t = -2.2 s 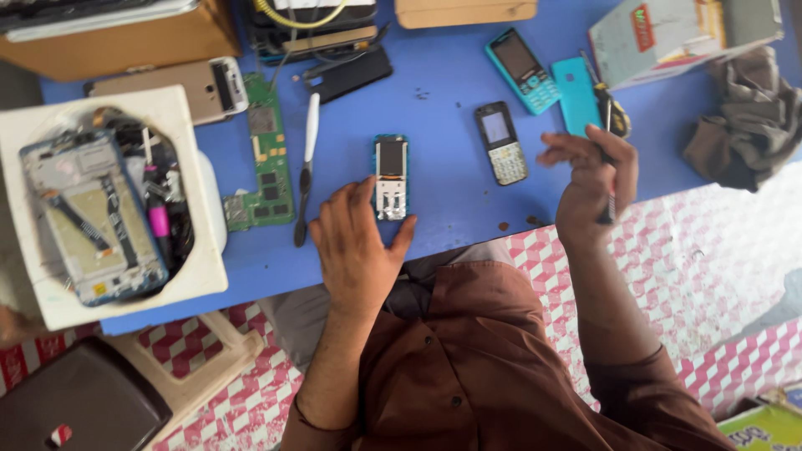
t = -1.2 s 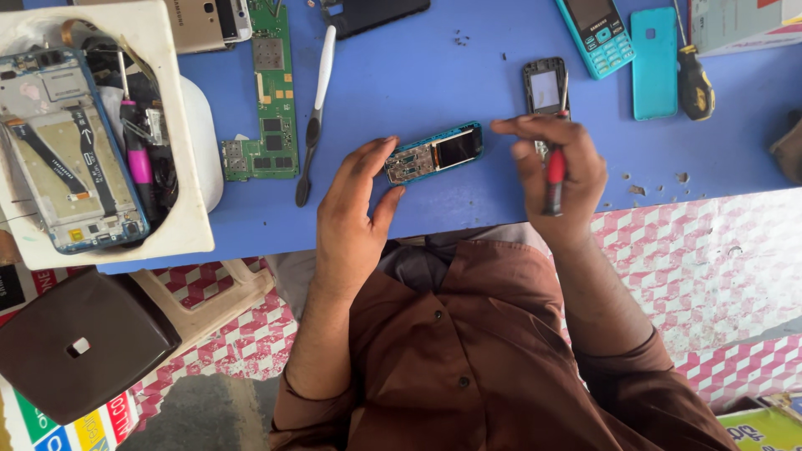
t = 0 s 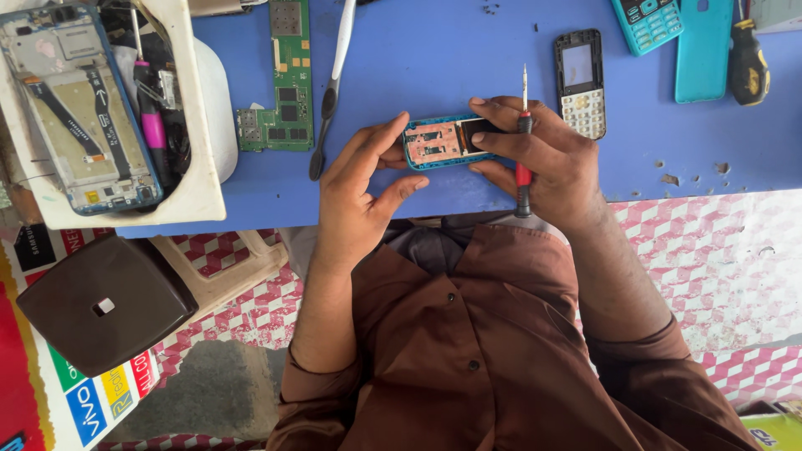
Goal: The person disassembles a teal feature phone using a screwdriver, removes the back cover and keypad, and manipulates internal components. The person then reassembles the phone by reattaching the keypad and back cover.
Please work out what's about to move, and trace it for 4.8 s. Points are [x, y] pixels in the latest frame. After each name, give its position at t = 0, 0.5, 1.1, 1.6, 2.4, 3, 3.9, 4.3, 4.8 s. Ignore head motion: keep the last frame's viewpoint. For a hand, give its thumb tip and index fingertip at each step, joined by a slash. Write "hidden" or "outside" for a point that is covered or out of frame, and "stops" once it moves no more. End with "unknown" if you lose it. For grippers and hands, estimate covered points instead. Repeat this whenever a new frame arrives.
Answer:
teal feature phone body with exposed circuit board: [454, 142] [482, 134] [495, 138] [495, 139] [494, 134] [493, 136] [488, 139] [481, 138] [484, 149]
red and black precision screwdriver: [524, 144] [562, 131] [583, 119] [592, 121] [589, 124] [584, 126] [573, 130] [573, 136] [546, 122]
left hand: [429, 178]/[406, 116] [434, 139]/[427, 122] [449, 174]/[438, 114] [449, 174]/[436, 112] [447, 167]/[436, 107] [448, 171]/[436, 111] [437, 156]/[432, 165] [458, 174]/[441, 117] [471, 167]/[465, 117]
right hand: [466, 170]/[483, 139] [509, 145]/[517, 115] [552, 121]/[536, 107] [586, 116]/[541, 106] [558, 124]/[541, 101] [554, 123]/[538, 100] [534, 131]/[540, 122] [531, 129]/[529, 118] [509, 119]/[511, 88]

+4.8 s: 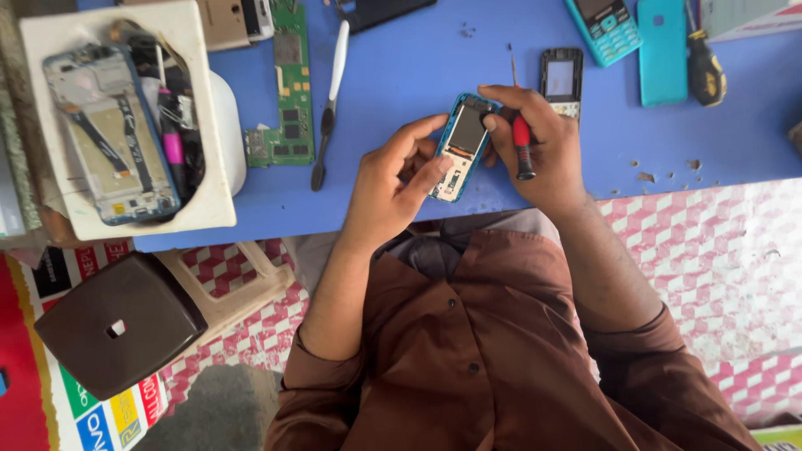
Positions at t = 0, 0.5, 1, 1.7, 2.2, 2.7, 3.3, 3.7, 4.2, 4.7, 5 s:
teal feature phone body with exposed circuit board: [464, 147] [442, 108] [441, 110] [424, 119] [421, 122] [418, 125] [414, 120] stops
red and black precision screwdriver: [520, 118] [538, 188] [510, 193] [512, 199] [512, 199] [508, 207] [519, 208] [534, 186] [535, 185] [532, 181] [530, 180]
left hand: [452, 163]/[444, 118] [439, 127]/[416, 79] [437, 133]/[414, 86] [434, 157]/[415, 125] [433, 161]/[413, 148] [430, 162]/[408, 141] [423, 152]/[403, 140] [420, 148]/[403, 133] [420, 149]/[403, 132] [422, 153]/[401, 130] [424, 154]/[399, 130]
right hand: [485, 118]/[485, 88] [524, 180]/[501, 140] [484, 191]/[485, 170] [484, 204]/[491, 183] [480, 198]/[492, 185] [473, 198]/[489, 189] [493, 194]/[502, 193] [506, 171]/[512, 168] [505, 170]/[512, 167] [503, 167]/[511, 164] [499, 165]/[507, 161]

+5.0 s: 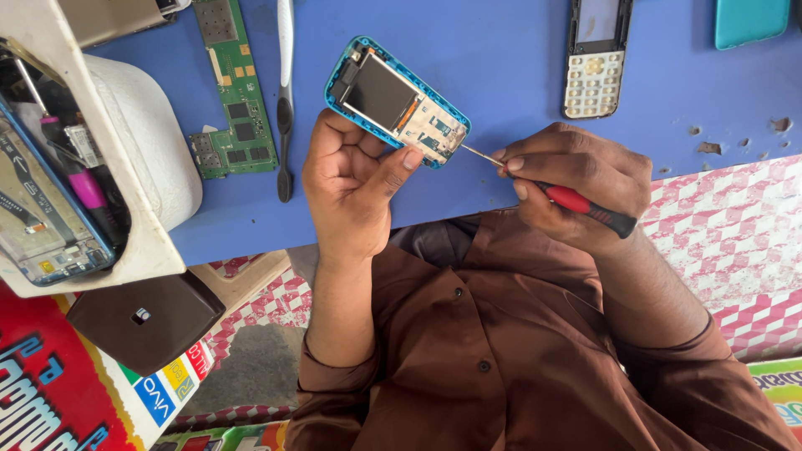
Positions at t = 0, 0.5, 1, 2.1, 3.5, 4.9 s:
teal feature phone body with exposed circuit board: [396, 103] [386, 100] [395, 103] [413, 107] [396, 107] [400, 104]
red and black precision screwdriver: [551, 189] [540, 192] [568, 176] [587, 162] [560, 202] [571, 199]
left hand: [413, 154]/[378, 125] [407, 148]/[371, 122] [406, 150]/[376, 127] [417, 158]/[391, 126] [400, 156]/[375, 125] [392, 143]/[377, 125]
right hand: [510, 166]/[520, 164] [496, 167]/[507, 174] [522, 169]/[542, 152] [546, 164]/[553, 149] [509, 187]/[533, 183] [527, 188]/[541, 174]

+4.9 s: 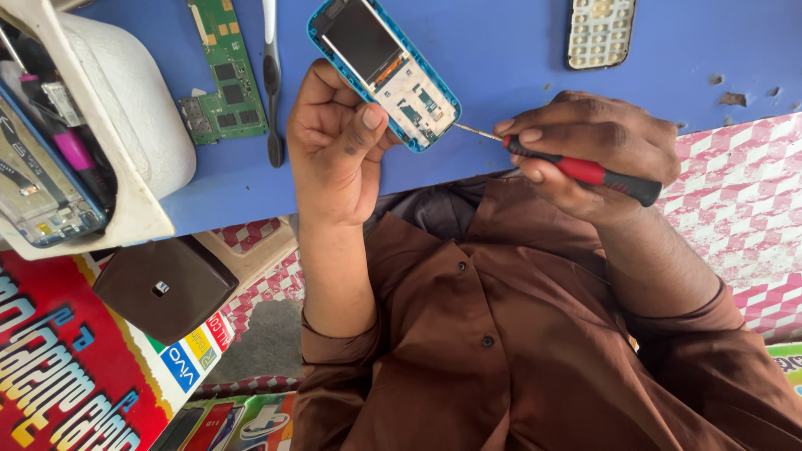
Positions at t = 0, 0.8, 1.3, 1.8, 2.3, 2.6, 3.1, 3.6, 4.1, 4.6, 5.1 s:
teal feature phone body with exposed circuit board: [383, 69] [403, 73] [368, 74] [405, 82] [416, 91] [415, 87] [414, 91] [419, 84] [437, 86] [441, 95] [445, 100]
red and black precision screwdriver: [564, 162] [580, 138] [608, 111] [562, 109] [565, 110] [569, 103] [568, 121] [563, 118] [584, 84] [596, 58] [601, 91]
left hand: [375, 109]/[363, 93] [398, 122]/[385, 92] [376, 123]/[360, 93] [392, 124]/[387, 89] [390, 117]/[391, 81] [389, 113]/[390, 72] [392, 107]/[385, 59] [400, 111]/[384, 61] [424, 120]/[408, 73] [423, 119]/[428, 87] [422, 108]/[433, 76]
right hand: [516, 151]/[532, 136] [540, 136]/[544, 119] [586, 114]/[581, 99] [538, 125]/[547, 85] [533, 109]/[542, 83] [534, 94]/[545, 76] [522, 108]/[536, 93] [515, 101]/[534, 91] [542, 77]/[582, 38] [591, 81]/[577, 46] [571, 112]/[589, 59]

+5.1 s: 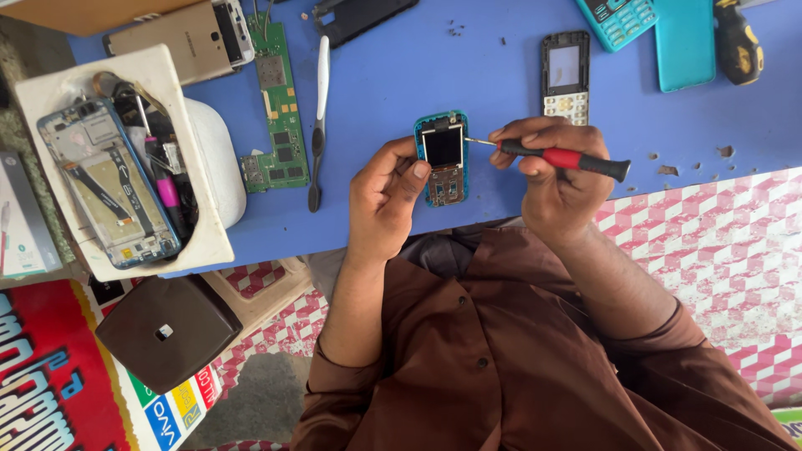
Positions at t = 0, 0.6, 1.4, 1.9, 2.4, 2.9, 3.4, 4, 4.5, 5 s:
teal feature phone body with exposed circuit board: [442, 159] [450, 169] [436, 165] [438, 163] [397, 147] [372, 143] [373, 142] [383, 144] [384, 145] [371, 142]
red and black precision screwdriver: [549, 154] [564, 134] [551, 152] [556, 143] [541, 161] [504, 202] [501, 204] [511, 192] [513, 199] [490, 221]
left hand: [426, 164]/[434, 142] [432, 173]/[441, 153] [410, 163]/[429, 147] [416, 166]/[427, 150] [377, 157]/[384, 151] [342, 152]/[365, 133] [340, 150]/[364, 128] [367, 159]/[379, 136] [372, 160]/[380, 140] [343, 151]/[360, 129]
right hand: [530, 167]/[540, 134] [557, 138]/[551, 123] [540, 167]/[537, 140] [549, 155]/[540, 132] [527, 180]/[523, 153] [483, 206]/[486, 192] [482, 206]/[485, 196] [488, 186]/[488, 180] [486, 189]/[489, 183] [462, 218]/[470, 203]

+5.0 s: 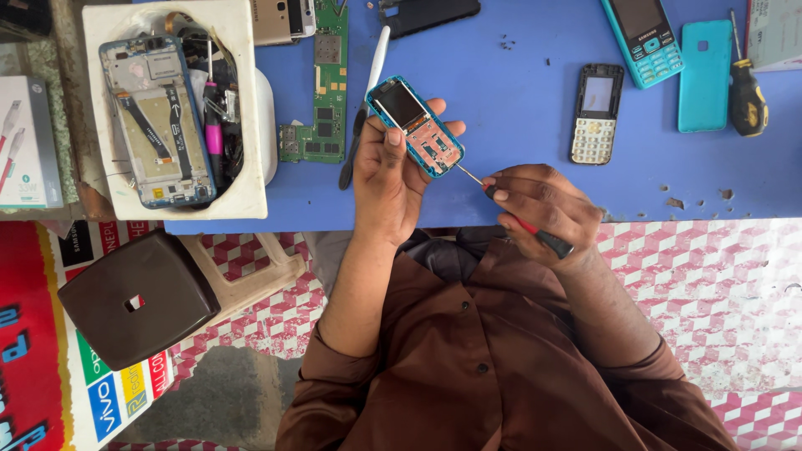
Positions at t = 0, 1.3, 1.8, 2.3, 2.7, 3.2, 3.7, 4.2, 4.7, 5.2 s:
teal feature phone body with exposed circuit board: [415, 127] [414, 126] [445, 137] [443, 126] stops
red and black precision screwdriver: [516, 212] [515, 211] [528, 203] [529, 196] [523, 193] stops
left hand: [391, 128]/[406, 114] [398, 131]/[409, 113] [442, 132]/[431, 152] [484, 412]/[457, 384] outside outside outside outside/[499, 444] outside/[481, 437] [453, 449]/[493, 430]
right hand: [489, 207]/[502, 193] [496, 201]/[503, 194] [510, 193]/[517, 190] [508, 185]/[516, 182] [502, 182]/[510, 178] stops

